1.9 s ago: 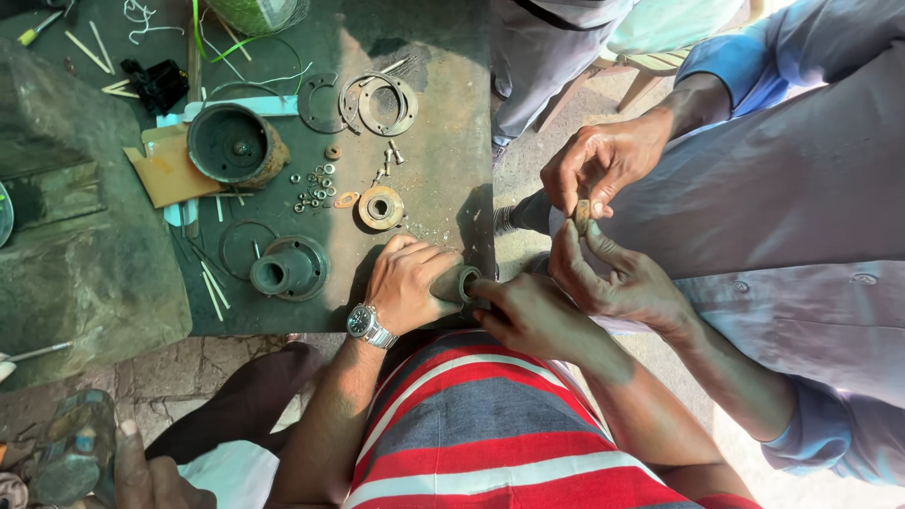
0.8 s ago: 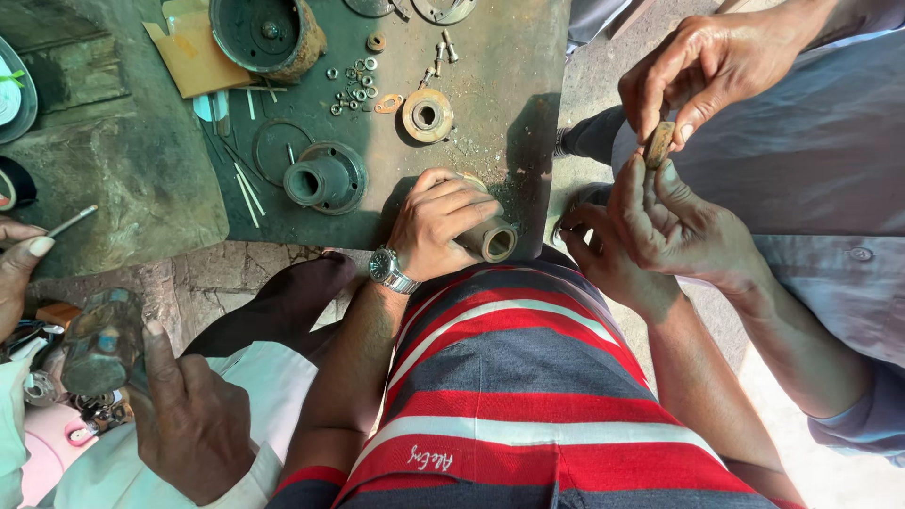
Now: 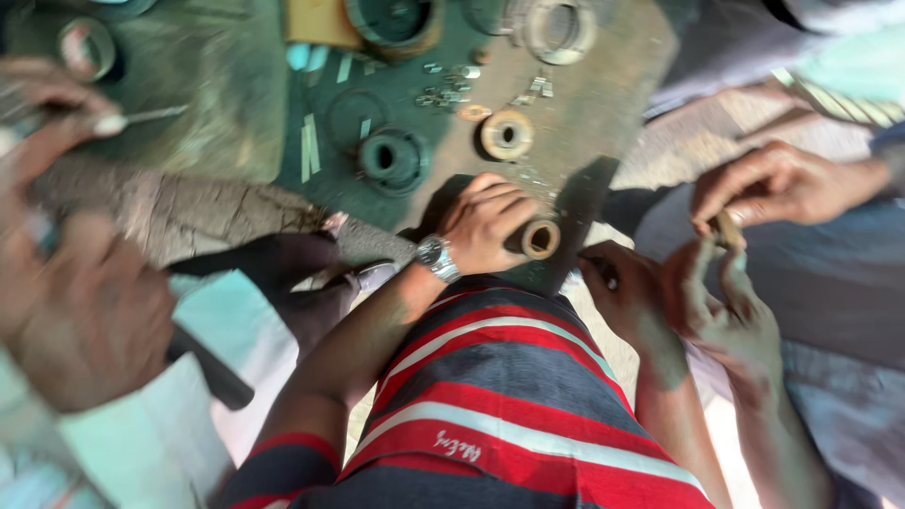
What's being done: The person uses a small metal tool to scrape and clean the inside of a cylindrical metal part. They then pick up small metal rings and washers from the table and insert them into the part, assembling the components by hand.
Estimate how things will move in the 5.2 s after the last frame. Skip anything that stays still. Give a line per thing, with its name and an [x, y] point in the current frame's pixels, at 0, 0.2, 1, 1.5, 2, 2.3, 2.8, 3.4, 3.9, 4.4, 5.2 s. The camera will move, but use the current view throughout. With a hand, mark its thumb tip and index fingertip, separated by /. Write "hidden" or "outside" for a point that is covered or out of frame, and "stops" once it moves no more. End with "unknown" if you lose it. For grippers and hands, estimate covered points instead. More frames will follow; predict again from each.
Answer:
flanged cylindrical metal part: [529, 233] [527, 230] [491, 215] [491, 215] [491, 215] [491, 215] [502, 219] [544, 251] [546, 250] [541, 247] [536, 246]
thin scraping stick: [305, 156] [305, 156] [305, 156] [303, 163] [509, 282] [548, 260] [584, 252] [561, 270] stops
left hand: [530, 248]/[534, 210] [536, 245]/[533, 197] [322, 176]/[314, 168] [339, 182]/[321, 182] [505, 281]/[494, 268] [515, 258]/[498, 236] [511, 243]/[506, 191] [532, 263]/[555, 228] [531, 263]/[558, 225] [526, 262]/[554, 226] [524, 260]/[551, 224]
right hand: [580, 263]/[583, 256] [580, 256]/[582, 249] [569, 246]/[572, 238] [564, 255]/[567, 247] [541, 270]/[540, 236] [579, 247]/[575, 243] [592, 252]/[612, 213] [577, 269]/[589, 260] [573, 262]/[578, 261] [574, 268]/[572, 267] [572, 272]/[569, 267]

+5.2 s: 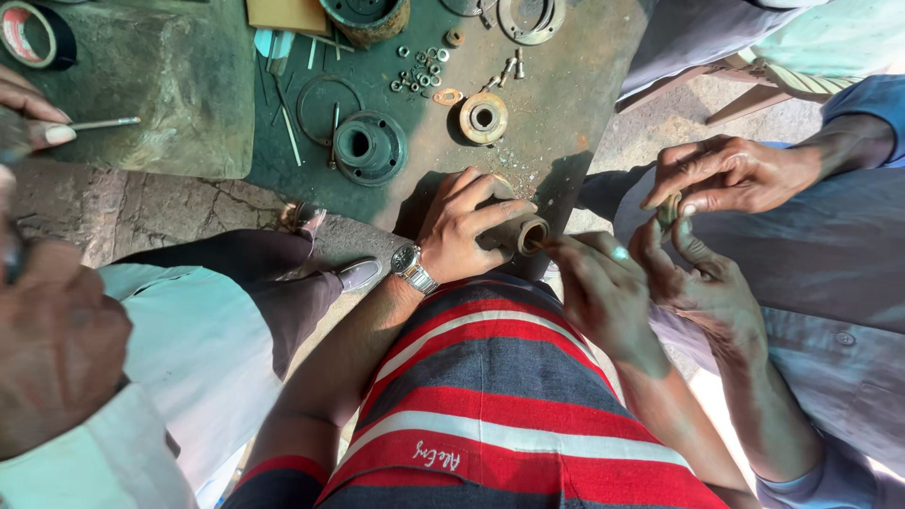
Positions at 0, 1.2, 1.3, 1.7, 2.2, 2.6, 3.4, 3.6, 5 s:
flanged cylindrical metal part: [519, 229] [520, 198] [517, 189] [533, 182] [530, 177] [529, 181] [533, 184] [534, 184] [523, 187]
thin scraping stick: [539, 245] [549, 214] [548, 205] [552, 179] [541, 177] [539, 180] [563, 172] [556, 176] [532, 186]
left hand: [507, 244]/[532, 206] [534, 213]/[522, 183] [534, 208]/[523, 179] [545, 200]/[530, 168] [548, 195]/[535, 167] [548, 197]/[533, 168] [543, 205]/[535, 165] [547, 207]/[536, 169] [540, 207]/[530, 171]
right hand: [555, 252]/[552, 247] [573, 224]/[580, 225] [575, 212]/[583, 217] [574, 188]/[578, 183] [560, 184]/[559, 177] [566, 185]/[565, 180] [589, 175]/[590, 172] [583, 179]/[586, 176] [558, 194]/[553, 190]

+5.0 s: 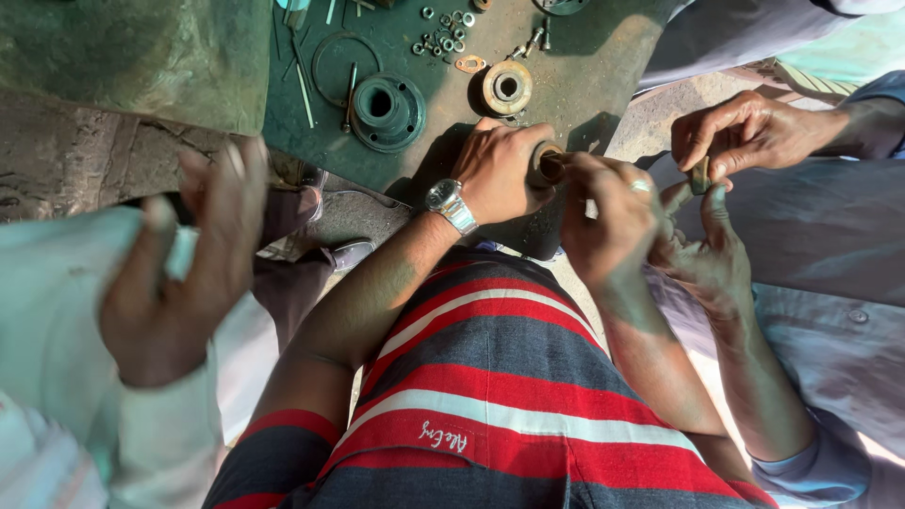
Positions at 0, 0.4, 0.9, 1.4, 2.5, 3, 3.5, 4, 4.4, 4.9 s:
flanged cylindrical metal part: [542, 163] [521, 157] [501, 164] [500, 165] [476, 174] [475, 173] [472, 177] [465, 179] [462, 179] [473, 177]
thin scraping stick: [554, 160] [539, 159] [519, 158] [515, 159] hidden hidden [489, 175] stops
left hand: [555, 185]/[547, 148] [537, 189]/[534, 153] [515, 191]/[519, 153] [511, 194]/[516, 152] [495, 205]/[502, 154] [498, 200]/[505, 150] [495, 205]/[503, 159] stops
right hand: [579, 169]/[576, 164] [563, 171]/[558, 158] [548, 177]/[553, 165] [537, 172]/[542, 169] [511, 194]/[509, 181] [504, 190]/[502, 179] [499, 189]/[508, 165] [490, 185]/[500, 170] [487, 185]/[495, 171] [496, 177]/[512, 166]

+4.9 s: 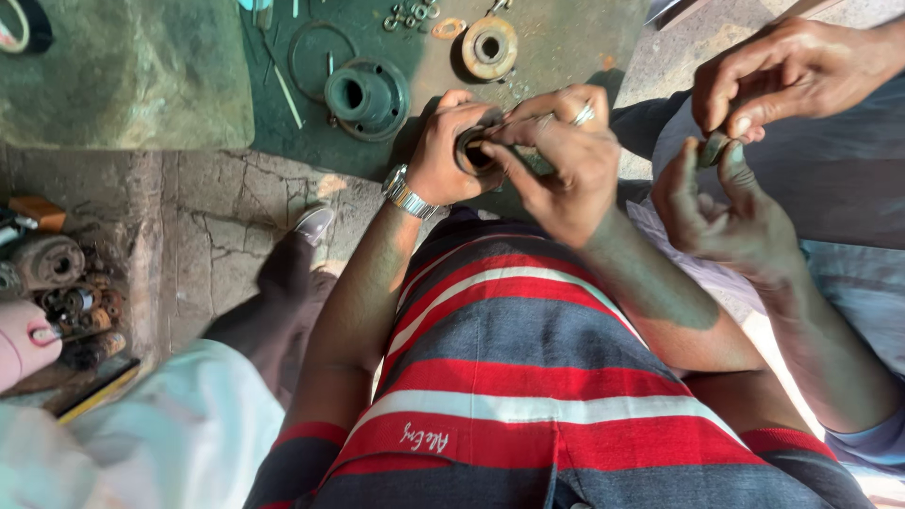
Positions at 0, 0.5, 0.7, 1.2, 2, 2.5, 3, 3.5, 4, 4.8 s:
flanged cylindrical metal part: [475, 150] [482, 148] [481, 148] [488, 145] [488, 143] [485, 145] [499, 148] stops
thin scraping stick: [477, 146] [479, 144] [482, 146] [480, 148] [480, 144] [483, 147] [512, 138] [503, 146] [504, 146] [497, 155]
left hand: [502, 174]/[504, 125] [509, 172]/[506, 118] [510, 171]/[507, 119] [517, 170]/[509, 122] [515, 171]/[509, 114] [511, 171]/[508, 126] [518, 165]/[515, 128] [533, 149]/[517, 130] stops
right hand: [487, 151]/[501, 138] [490, 155]/[509, 150] [491, 157]/[504, 155] [493, 161]/[512, 160] [492, 154]/[509, 159] [502, 161]/[514, 160] [534, 154]/[547, 138] [519, 177]/[521, 157] [521, 177]/[518, 162] [523, 181]/[517, 165]

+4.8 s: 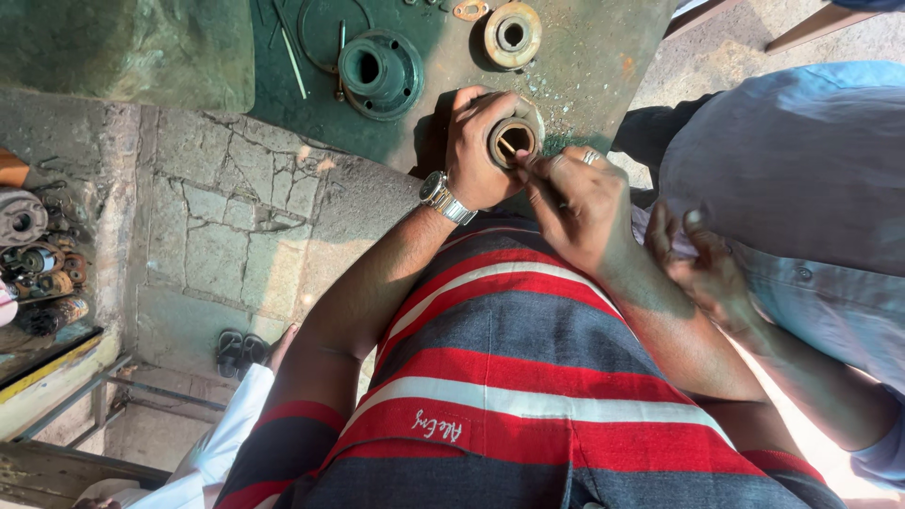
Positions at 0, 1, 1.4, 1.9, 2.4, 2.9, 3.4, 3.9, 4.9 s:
flanged cylindrical metal part: [513, 137] [554, 145] [562, 148] [549, 147] [548, 147] [544, 145] [545, 143] [551, 144] [535, 143]
thin scraping stick: [509, 147] [582, 128] [573, 139] [556, 138] [552, 137] [557, 150] [555, 151] [564, 141] [558, 166]
left hand: [538, 147]/[521, 116] [544, 168]/[564, 129] [543, 174]/[556, 149] [533, 184]/[548, 134] [533, 182]/[542, 138] [528, 178]/[556, 132] [536, 174]/[559, 131] [542, 174]/[561, 126] [549, 155]/[546, 122]
right hand: [532, 176]/[528, 159] [631, 147]/[616, 139] [606, 156]/[588, 141] [583, 138]/[580, 138] [578, 136]/[577, 132] [586, 153]/[574, 142] [593, 171]/[581, 159] [581, 171]/[574, 158] [581, 182]/[579, 166]

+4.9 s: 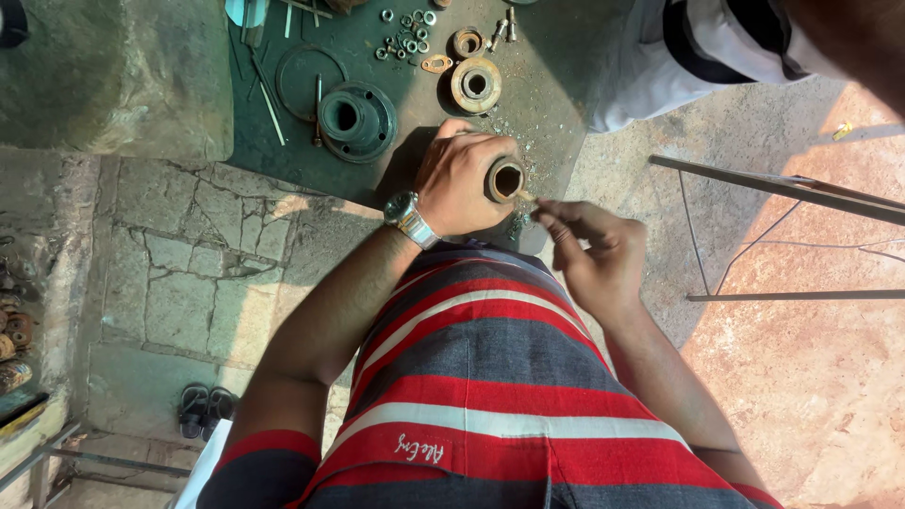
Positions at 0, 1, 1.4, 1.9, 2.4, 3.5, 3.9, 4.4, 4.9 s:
flanged cylindrical metal part: [503, 178] [498, 189] [506, 202] [505, 202] [502, 192] [509, 186] [504, 187] [519, 165] [541, 206]
thin scraping stick: [526, 198] [506, 207] [519, 202] [511, 224] [513, 214] [526, 182] [514, 208] [619, 165] [634, 185]
left hand: [517, 188]/[511, 158] [512, 191]/[497, 169] [511, 199]/[504, 177] [507, 197]/[504, 172] [512, 194]/[505, 161] [518, 175]/[507, 159] [518, 176]/[504, 158] [510, 164]/[515, 141] [520, 209]/[536, 185]
right hand: [548, 212]/[545, 197] [527, 221]/[523, 216] [535, 229]/[529, 221] [530, 238]/[527, 230] [529, 228]/[530, 223] [543, 210]/[538, 196] [534, 218]/[534, 214] [624, 182]/[632, 183] [640, 204]/[646, 202]

